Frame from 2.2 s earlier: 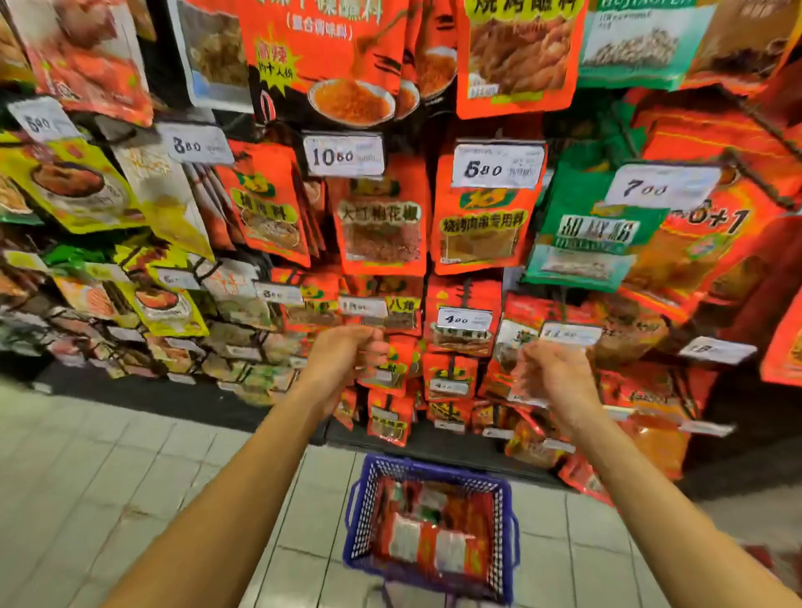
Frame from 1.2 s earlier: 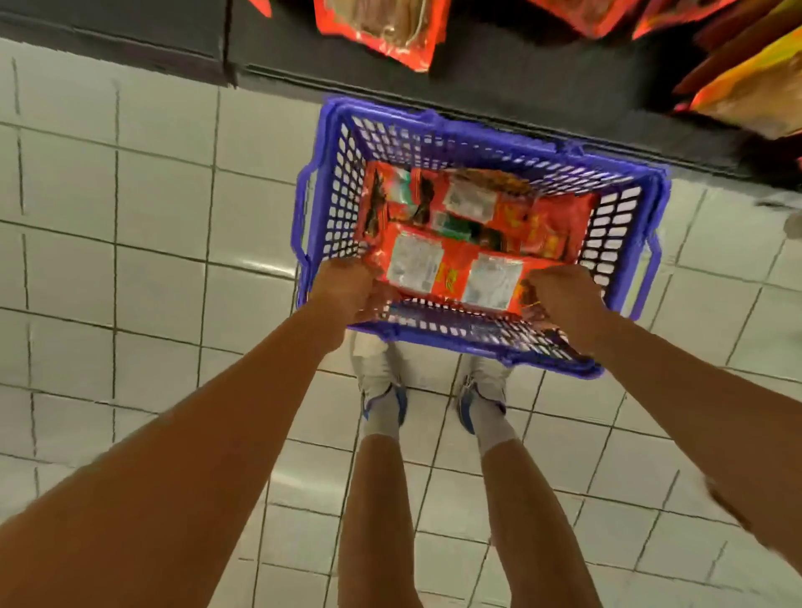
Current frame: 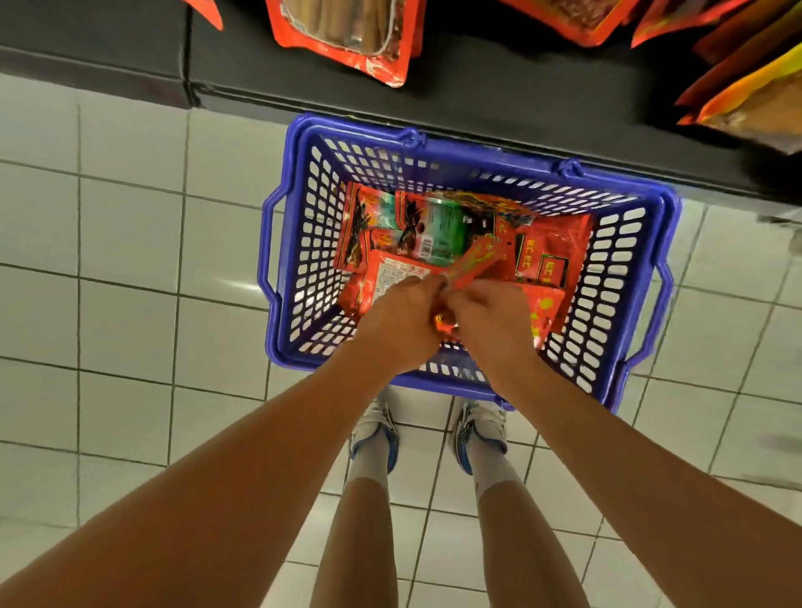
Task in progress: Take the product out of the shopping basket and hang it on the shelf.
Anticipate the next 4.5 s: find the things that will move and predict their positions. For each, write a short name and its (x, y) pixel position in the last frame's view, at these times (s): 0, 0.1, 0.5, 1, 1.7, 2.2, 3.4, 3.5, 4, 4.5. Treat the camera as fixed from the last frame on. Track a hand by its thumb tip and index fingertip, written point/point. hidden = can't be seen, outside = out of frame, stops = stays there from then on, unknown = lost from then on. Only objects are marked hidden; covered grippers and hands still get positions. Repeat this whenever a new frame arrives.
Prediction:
orange barbecue seasoning packet: (466, 266) (475, 256) (418, 265) hidden hidden hidden hidden hidden hidden hidden
orange barbecue seasoning packet: (476, 261) (487, 249) (501, 276) hidden hidden hidden hidden hidden hidden hidden
left hand: (433, 318)/(446, 288) (425, 309)/(445, 295) (464, 308)/(476, 266) unknown
right hand: (445, 290)/(435, 307) (442, 276)/(439, 276) (541, 215)/(540, 206) unknown

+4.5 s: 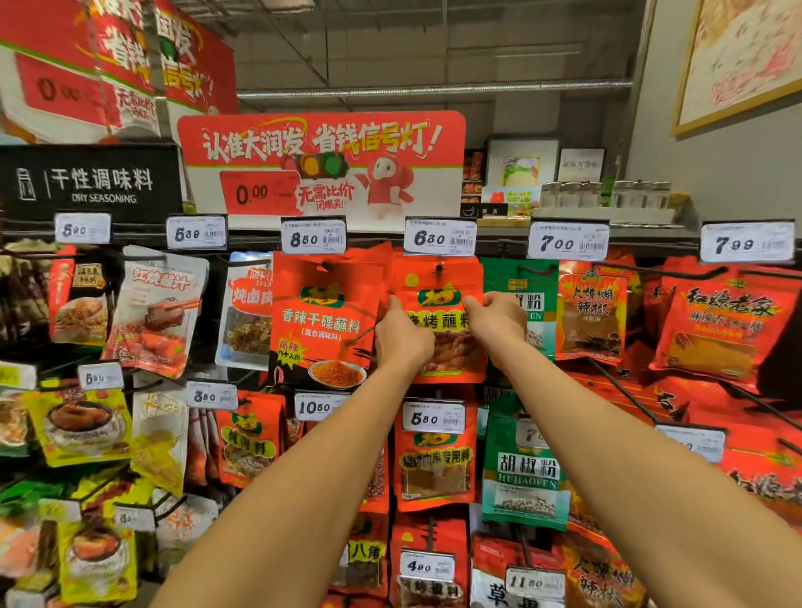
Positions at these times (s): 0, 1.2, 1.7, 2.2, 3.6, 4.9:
left hand: (418, 330)/(388, 296) (339, 464)/(356, 470) outside outside outside outside
right hand: (467, 295)/(469, 317) (504, 487)/(495, 491) outside outside outside outside

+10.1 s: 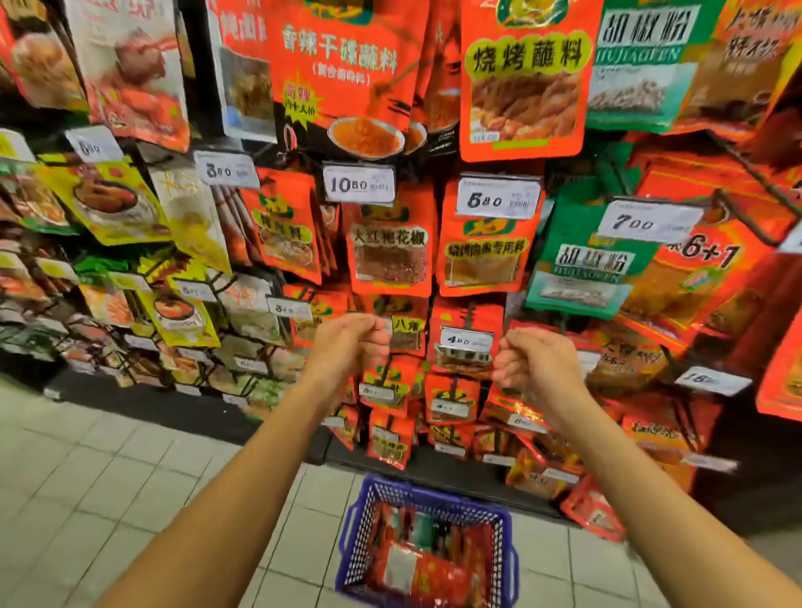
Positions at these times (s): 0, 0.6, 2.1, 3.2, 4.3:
orange barbecue seasoning packet: hidden hidden (423, 593) (381, 454) (448, 131)
orange barbecue seasoning packet: hidden hidden (430, 595) (441, 449) (553, 50)
left hand: (370, 324)/(384, 330) (376, 541)/(379, 545) (422, 592)/(416, 600) (375, 426)/(385, 428) (406, 12)/(418, 39)
right hand: (508, 340)/(503, 352) (454, 538)/(451, 541) (435, 590)/(436, 592) (450, 427)/(451, 419) outside

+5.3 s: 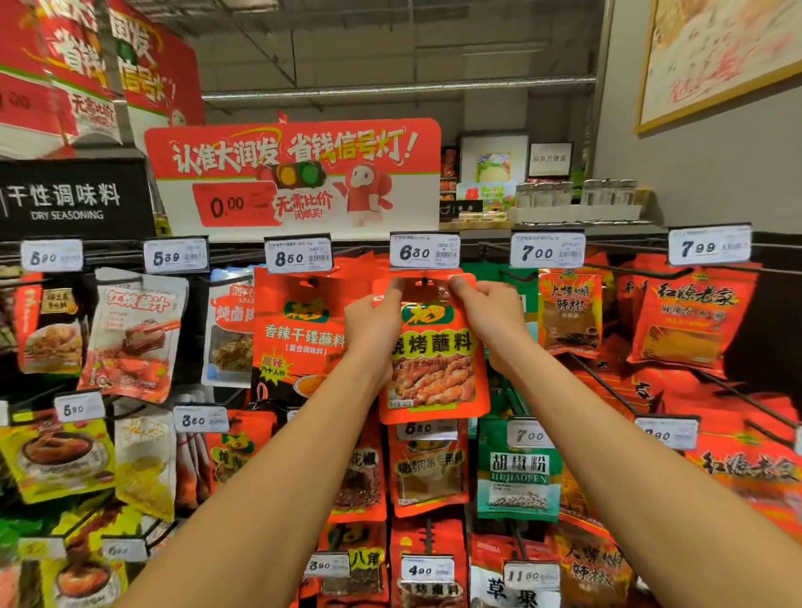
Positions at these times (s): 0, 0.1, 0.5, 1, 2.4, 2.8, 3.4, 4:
orange barbecue seasoning packet: (427, 347) (427, 347) (430, 340) (428, 328) hidden hidden hidden hidden
left hand: (400, 278)/(405, 303) (399, 276)/(399, 305) (404, 337)/(384, 324) (406, 329)/(396, 334) outside unknown
right hand: (453, 275)/(446, 302) (455, 275)/(449, 305) (457, 315)/(467, 338) (452, 305)/(461, 323) outside outside outside outside

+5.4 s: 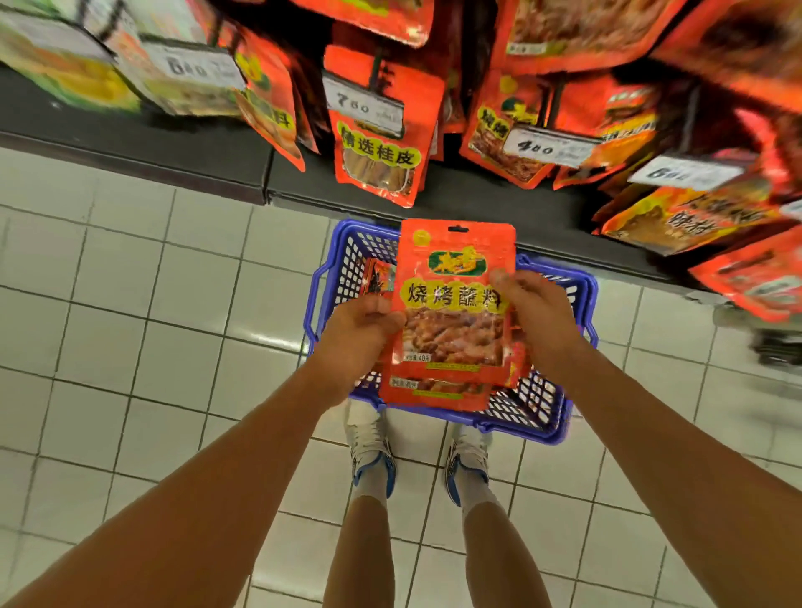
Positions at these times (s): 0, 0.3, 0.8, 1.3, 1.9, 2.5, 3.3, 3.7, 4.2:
orange barbecue seasoning packet: (435, 376) (388, 327) hidden hidden hidden hidden hidden hidden hidden
orange barbecue seasoning packet: (454, 301) (502, 261) hidden hidden hidden hidden hidden hidden hidden
left hand: (401, 316)/(400, 323) (400, 274)/(401, 278) unknown
right hand: (487, 273)/(483, 284) (562, 213)/(552, 214) unknown

